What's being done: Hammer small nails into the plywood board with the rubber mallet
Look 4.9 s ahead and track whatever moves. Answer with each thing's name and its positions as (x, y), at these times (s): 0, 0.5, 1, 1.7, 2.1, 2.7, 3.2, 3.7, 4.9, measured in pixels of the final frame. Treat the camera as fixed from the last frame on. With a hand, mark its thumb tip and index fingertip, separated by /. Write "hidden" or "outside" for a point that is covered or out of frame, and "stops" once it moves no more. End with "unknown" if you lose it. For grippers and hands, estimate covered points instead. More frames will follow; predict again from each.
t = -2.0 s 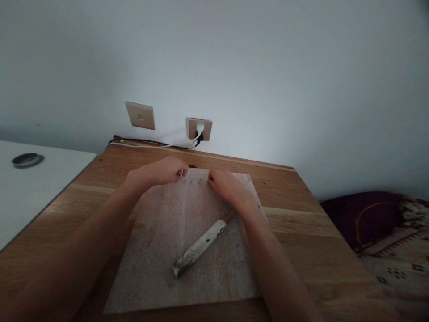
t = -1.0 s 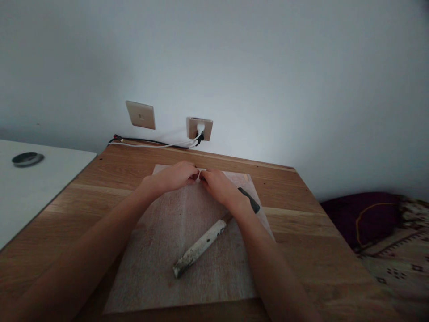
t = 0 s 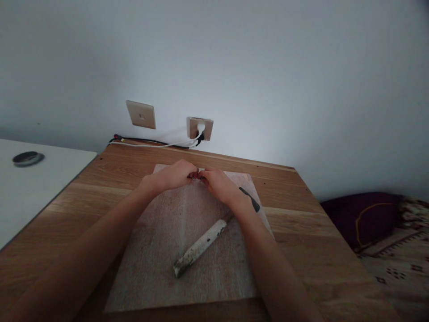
right hand: (204, 178)/(196, 181) (226, 181)/(219, 182) (219, 187)/(213, 188) (220, 185)/(213, 187) (221, 187)/(212, 188) (221, 188)/(212, 188) (220, 187)/(211, 188) (220, 187)/(211, 188) (226, 173)/(219, 174)

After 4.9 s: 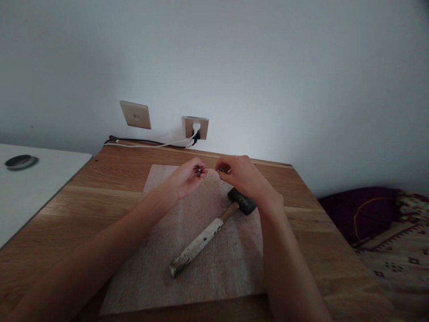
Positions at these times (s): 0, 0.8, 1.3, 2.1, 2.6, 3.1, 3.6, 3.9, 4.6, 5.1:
bunch of small nails: hidden (205, 177) (196, 164) (202, 169) (201, 171) (198, 173) (197, 173) (197, 173) (193, 173) (193, 172)
right hand: (222, 172)/(215, 173) (207, 162)/(199, 164) (226, 148)/(217, 140) (209, 169)/(195, 162) (199, 177)/(192, 172) (200, 177)/(189, 171) (203, 173)/(188, 168) (205, 172)/(194, 171) (202, 173)/(185, 170) (199, 175)/(187, 168)

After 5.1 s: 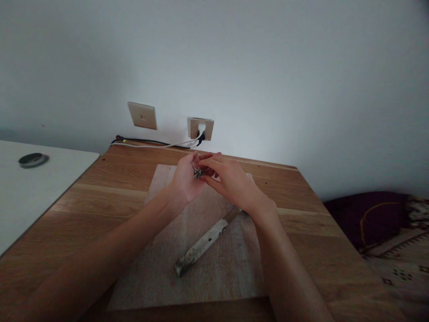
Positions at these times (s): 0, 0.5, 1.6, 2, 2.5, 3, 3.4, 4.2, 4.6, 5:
plywood board: (197, 227) (197, 227) (197, 227) (197, 227) (197, 227) (197, 227) (196, 226) (137, 212) (138, 212) (157, 217)
bunch of small nails: (198, 173) (200, 174) hidden hidden (199, 205) stops
left hand: (202, 153)/(211, 153) (200, 154)/(206, 159) (208, 202)/(202, 205) (211, 201)/(209, 202) (195, 215)/(195, 206) (156, 257)/(165, 250) (127, 273)/(138, 257) (31, 274)/(65, 249) (46, 262)/(73, 243) (92, 263)/(107, 239)
right hand: (205, 175)/(193, 168) (208, 170)/(192, 170) (242, 186)/(232, 178) (258, 244)/(249, 236) (270, 267)/(262, 255) (271, 268)/(269, 250) (263, 273)/(261, 256) (190, 277)/(185, 254) (186, 277)/(181, 253) (219, 261)/(213, 252)

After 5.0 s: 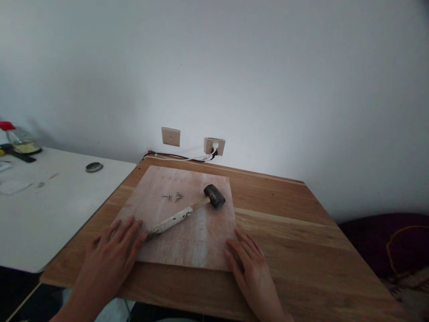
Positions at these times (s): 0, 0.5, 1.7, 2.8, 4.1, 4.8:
black rubber mallet with white-wrapped handle: (187, 212) (187, 212) (139, 210) (158, 204) (167, 204) (168, 203)
plywood board: (181, 214) (215, 230) (211, 228) stops
left hand: (137, 241)/(144, 227) (206, 257)/(205, 241) (143, 222)/(138, 229) (159, 213)/(157, 219) (163, 214)/(159, 220) (165, 213)/(161, 218)
right hand: (231, 252)/(226, 246) (277, 269)/(273, 262) (254, 273)/(259, 251) (202, 189)/(201, 190) (202, 187)/(200, 174) (214, 203)/(209, 205)

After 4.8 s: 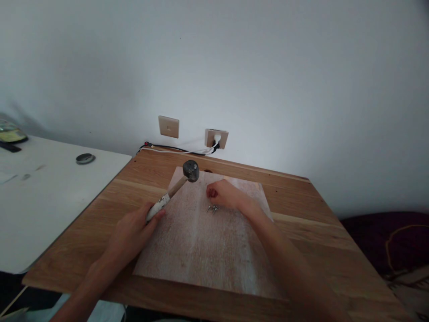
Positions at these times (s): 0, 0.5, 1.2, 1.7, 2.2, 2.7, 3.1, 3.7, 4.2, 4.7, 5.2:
black rubber mallet with white-wrapped handle: (164, 199) (163, 199) (173, 195) (171, 194) (169, 196) (168, 197) (170, 198) (173, 197) (179, 197) stops
left hand: (161, 211)/(156, 215) (160, 211)/(157, 215) (166, 206)/(163, 209) (166, 205)/(162, 208) (163, 208)/(160, 211) (163, 209)/(160, 213) (164, 210)/(162, 212) (166, 209)/(164, 212) (172, 208)/(170, 210) stops
right hand: (214, 200)/(208, 202) (203, 181)/(198, 181) (202, 183)/(201, 177) (198, 191)/(193, 192) (213, 185)/(207, 188) (209, 181)/(203, 181) (208, 184)/(202, 185) (207, 184)/(203, 177) (205, 187)/(206, 178) (220, 202)/(210, 204) (220, 204)/(216, 208)

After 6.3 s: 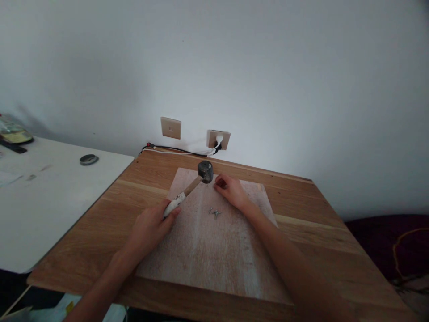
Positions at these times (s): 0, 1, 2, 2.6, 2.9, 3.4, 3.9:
black rubber mallet with white-wrapped handle: (181, 197) (190, 197) (190, 197) (199, 198) (197, 195) (199, 197) (201, 199)
left hand: (176, 209)/(173, 213) (186, 207)/(182, 210) (185, 207)/(182, 212) (194, 209)/(188, 211) stops
right hand: (217, 187)/(214, 185) (211, 207)/(208, 212) (226, 188)/(221, 185) (231, 192)/(229, 187) (227, 189)/(224, 180) (223, 188)/(225, 173) (231, 192)/(231, 190)

